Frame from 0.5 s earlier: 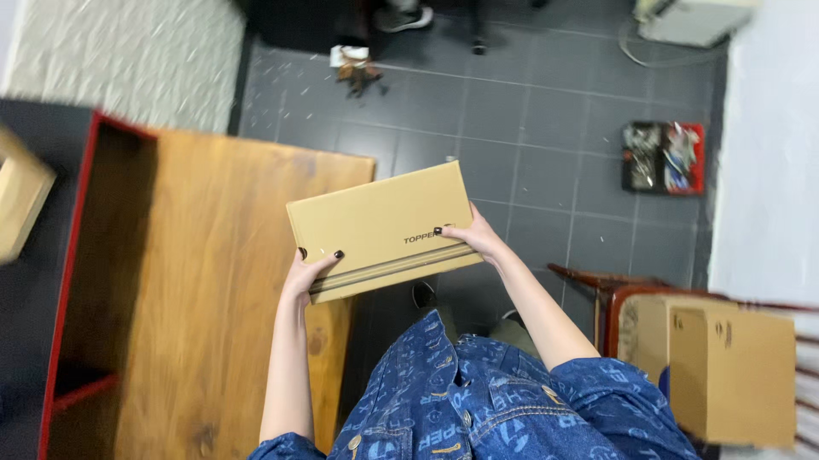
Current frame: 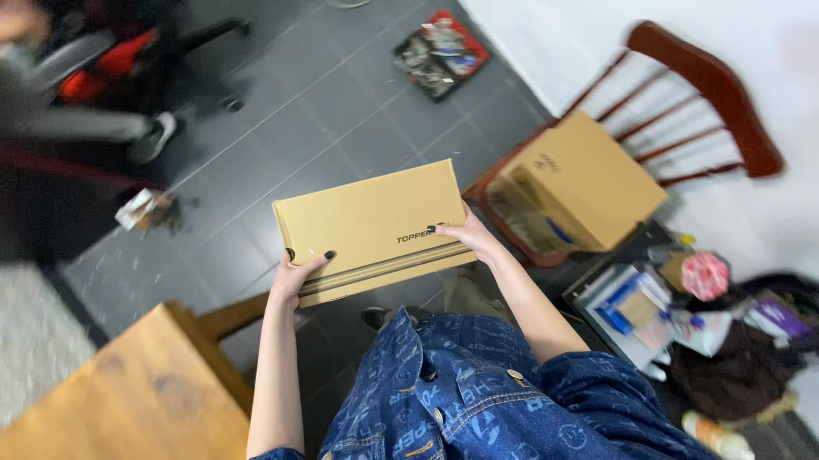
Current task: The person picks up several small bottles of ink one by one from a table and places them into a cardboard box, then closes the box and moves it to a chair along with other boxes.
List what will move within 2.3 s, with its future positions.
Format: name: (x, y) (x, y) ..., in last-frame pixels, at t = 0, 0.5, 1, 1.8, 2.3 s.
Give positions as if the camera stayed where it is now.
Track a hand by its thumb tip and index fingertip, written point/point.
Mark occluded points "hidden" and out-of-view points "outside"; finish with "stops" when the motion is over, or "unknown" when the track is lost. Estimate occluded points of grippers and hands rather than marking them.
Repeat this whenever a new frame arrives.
tan Topper cardboard box: (374, 231) (494, 209) (504, 229) (505, 234) (525, 222)
left hand: (334, 258)/(307, 252) (454, 203)/(434, 178) (473, 211)/(463, 184) (472, 255)/(489, 210) (480, 254)/(495, 237)
right hand: (427, 234)/(446, 197) (532, 242)/(564, 230) (526, 265)/(552, 270) (479, 275)/(512, 250) (509, 267)/(533, 242)

